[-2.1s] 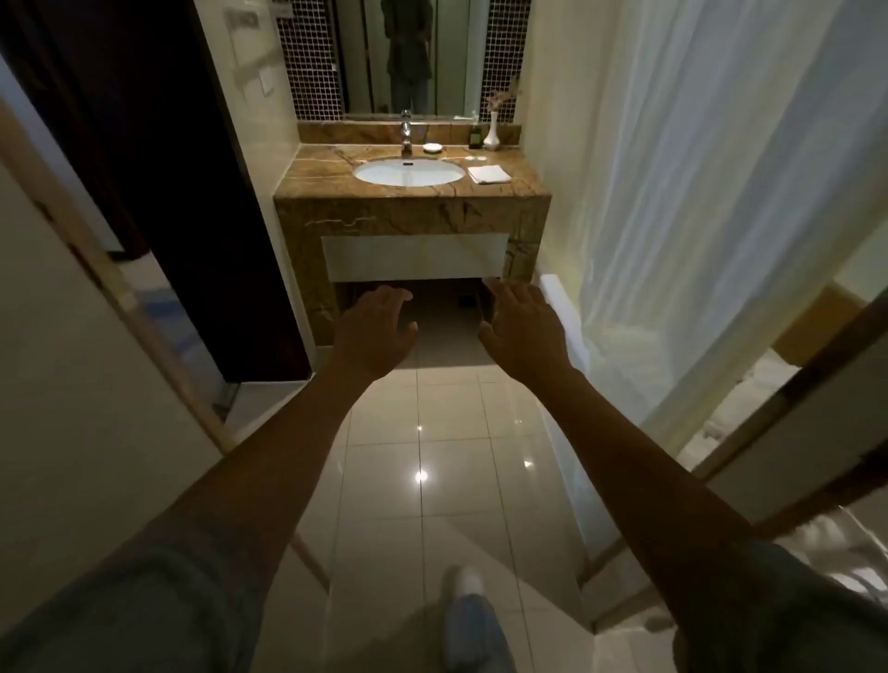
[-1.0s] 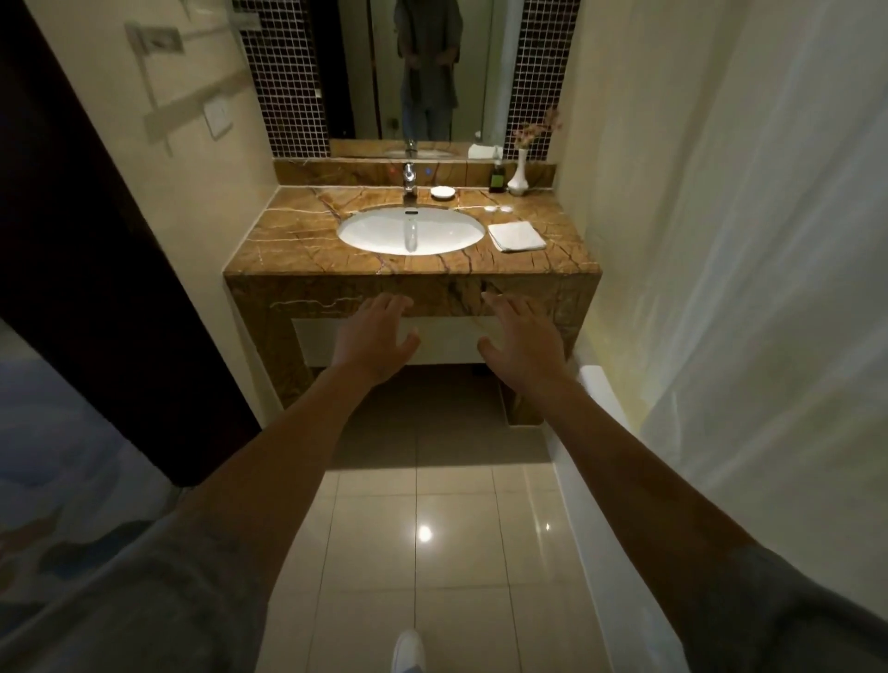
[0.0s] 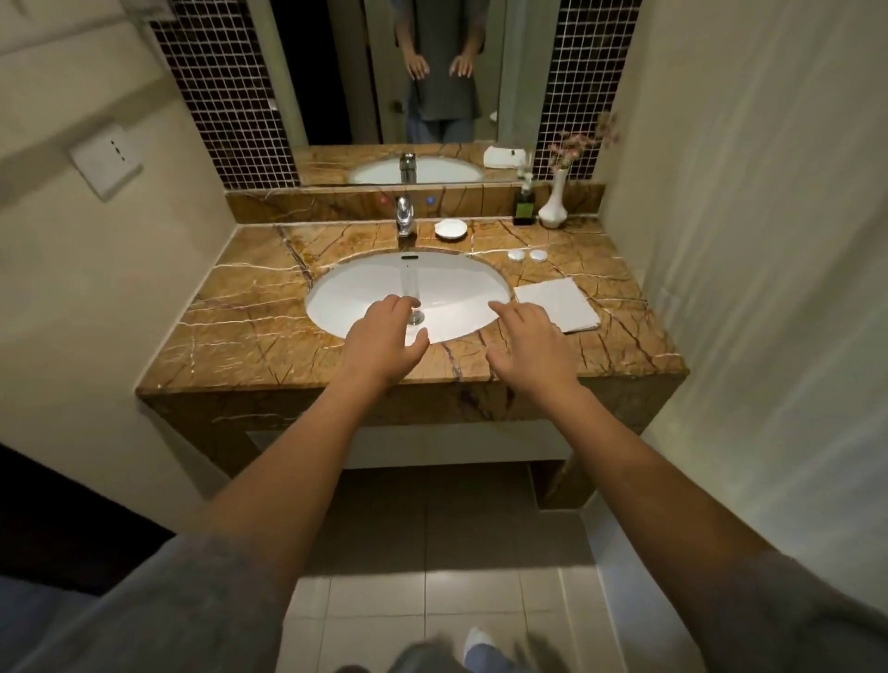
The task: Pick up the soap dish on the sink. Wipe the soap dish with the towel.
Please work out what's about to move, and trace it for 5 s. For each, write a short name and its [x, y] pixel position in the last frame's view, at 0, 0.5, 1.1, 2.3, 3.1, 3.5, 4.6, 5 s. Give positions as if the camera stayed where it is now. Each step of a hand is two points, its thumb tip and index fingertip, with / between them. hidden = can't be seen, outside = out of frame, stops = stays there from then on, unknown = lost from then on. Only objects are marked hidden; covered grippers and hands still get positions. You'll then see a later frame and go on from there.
white soap dish: [451, 229] [451, 229] [451, 229] [451, 229] [450, 232] [447, 255] [424, 276] [438, 273]
left hand: [427, 327]/[416, 301] [412, 258]/[405, 240] [416, 223]/[413, 211] [446, 237]/[441, 242] [436, 233]/[434, 245] [431, 257]/[429, 263] [408, 274]/[412, 280] [421, 268]/[431, 278]
right hand: [491, 342]/[496, 301] [463, 274]/[468, 245] [454, 234]/[462, 214] [468, 236]/[469, 233] [469, 232]/[471, 238] [467, 258]/[468, 262] [440, 279]/[449, 277] [455, 266]/[462, 278]

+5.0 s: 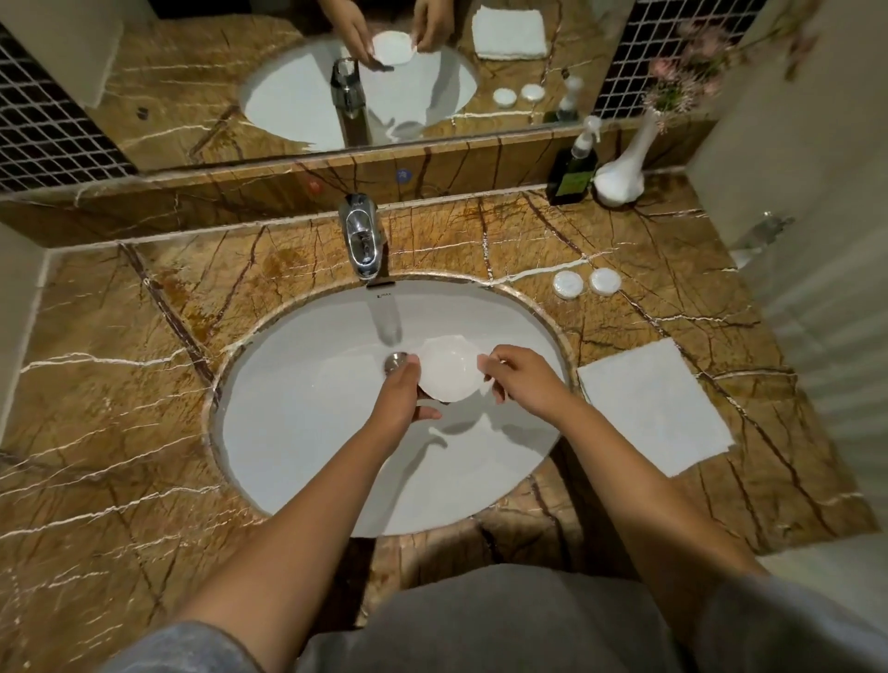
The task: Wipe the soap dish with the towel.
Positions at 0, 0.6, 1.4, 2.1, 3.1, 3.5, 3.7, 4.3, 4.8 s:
white soap dish: [448, 368] [486, 360] [523, 359] [502, 353] [474, 340] [470, 341] [465, 356] [458, 368] [462, 385]
white towel: [656, 407] [663, 402] [679, 388] [524, 347] [485, 364] [471, 353] [472, 378] [518, 384] [536, 391]
left hand: [414, 356]/[432, 360] [453, 350]/[466, 352] [490, 348]/[500, 350] [480, 346]/[500, 346] [444, 340]/[461, 338] [440, 346]/[462, 345] [434, 352]/[455, 353] [437, 358]/[441, 367] [445, 366]/[443, 374]
right hand: [479, 358]/[496, 382] [620, 417]/[618, 386] [687, 398]/[701, 354] [527, 364]/[528, 327] [497, 385]/[487, 356] [476, 369]/[468, 334] [476, 391]/[461, 360] [511, 360]/[503, 335] [526, 364]/[519, 343]

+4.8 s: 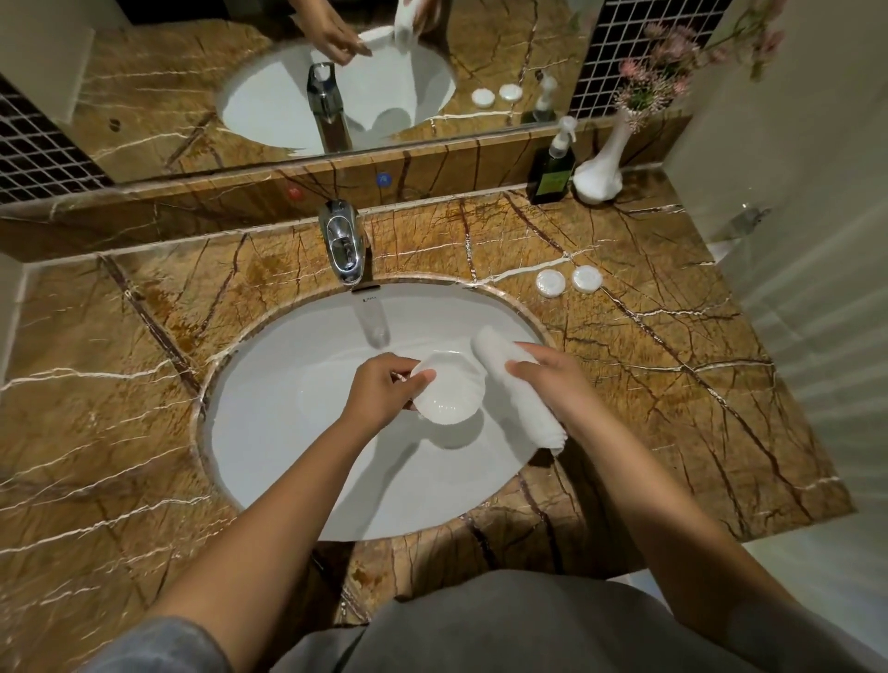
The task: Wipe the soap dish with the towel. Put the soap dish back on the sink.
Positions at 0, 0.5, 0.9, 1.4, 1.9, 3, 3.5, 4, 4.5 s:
white soap dish: [448, 387] [452, 369] [436, 389] [444, 386] [452, 395] [446, 360] [472, 361] [478, 352] [465, 274]
white towel: [520, 390] [520, 430] [526, 393] [513, 394] [487, 387] [461, 389] [645, 375] [652, 370] [652, 370]
left hand: [430, 369]/[428, 377] [432, 364]/[436, 369] [428, 371]/[429, 361] [424, 372]/[425, 374] [445, 373]/[446, 381] [426, 356]/[415, 367] [450, 353]/[440, 361] [456, 344]/[446, 353] [436, 276]/[436, 279]
right hand: [509, 364]/[502, 343] [506, 395]/[494, 412] [519, 365]/[508, 339] [513, 385]/[491, 368] [465, 367]/[443, 347] [480, 405]/[454, 375] [640, 395]/[646, 363] [515, 331]/[519, 335] [496, 266]/[491, 268]

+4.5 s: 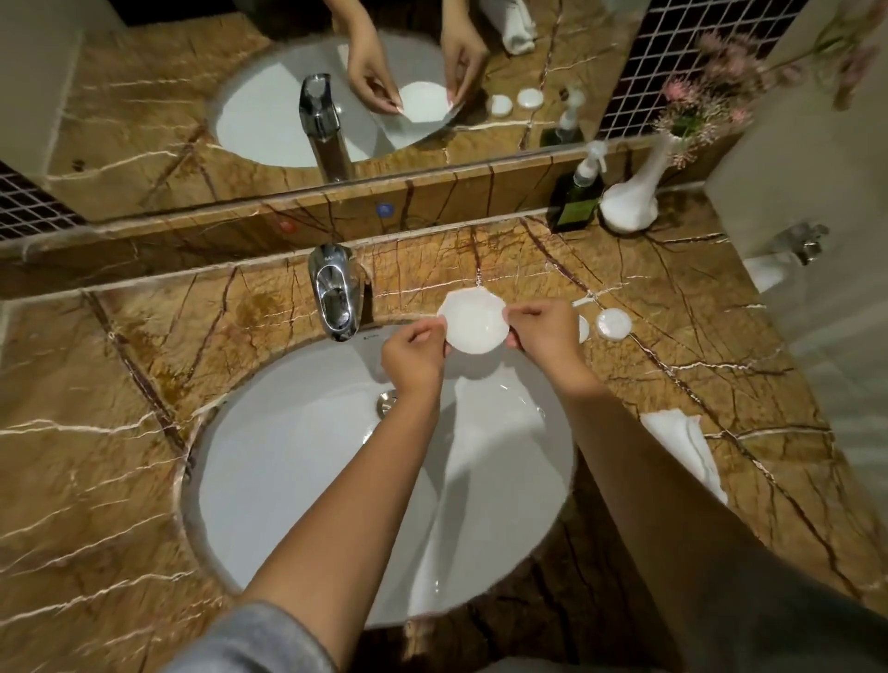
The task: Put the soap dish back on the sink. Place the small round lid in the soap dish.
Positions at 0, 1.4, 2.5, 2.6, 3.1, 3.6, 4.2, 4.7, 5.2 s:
white soap dish: [475, 321] [442, 269] stops
small round white lid: [581, 327] [581, 327] [579, 322] [605, 316] [613, 320] [612, 321] [444, 260] stops
small round white lid: [613, 323] [613, 323] hidden hidden hidden [612, 330] [445, 268] [444, 273] hidden
left hand: [441, 326]/[441, 327] [416, 300]/[420, 296] [496, 364]/[494, 355] [494, 363]/[492, 354] [487, 363]/[487, 355] [477, 365]/[476, 359] [411, 370]/[411, 357] [401, 373]/[406, 363] [423, 381]/[429, 369]
right hand: [510, 313]/[505, 314] [519, 272]/[513, 264] [572, 329]/[585, 296] [596, 320]/[611, 291] [606, 325]/[614, 294] [602, 332]/[613, 302] [442, 273]/[444, 246] [444, 282]/[441, 246] [484, 308]/[489, 278]

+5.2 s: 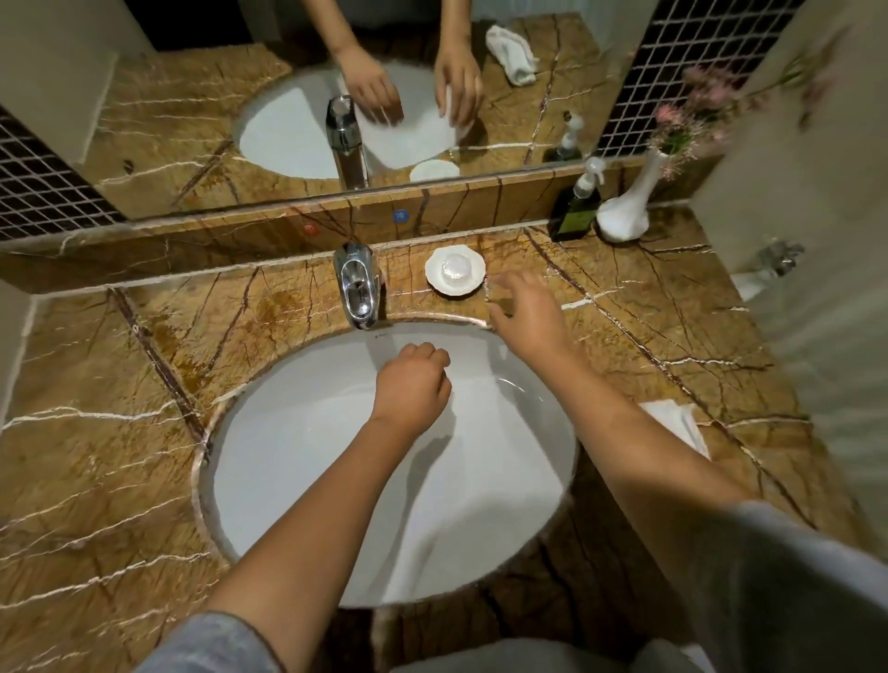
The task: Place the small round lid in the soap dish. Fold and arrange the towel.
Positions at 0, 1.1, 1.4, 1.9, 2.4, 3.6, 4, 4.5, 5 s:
white towel: [676, 432] [697, 471] [729, 470] [724, 452] [704, 379] [685, 415] [683, 421] [673, 415] [671, 413]
left hand: [436, 370]/[441, 360] [653, 427]/[659, 398] [687, 414]/[690, 393] [659, 423]/[644, 402] [671, 426]/[680, 403] [684, 464]/[662, 398] [665, 460]/[660, 404] [667, 423]/[645, 377] [659, 419]/[638, 373]
right hand: [493, 303]/[498, 277] [675, 446]/[685, 434] [689, 432]/[689, 360] [718, 412]/[717, 408] [750, 412]/[728, 403] [719, 405]/[726, 406] [729, 419]/[734, 423] [671, 407]/[669, 368] [679, 405]/[686, 360]

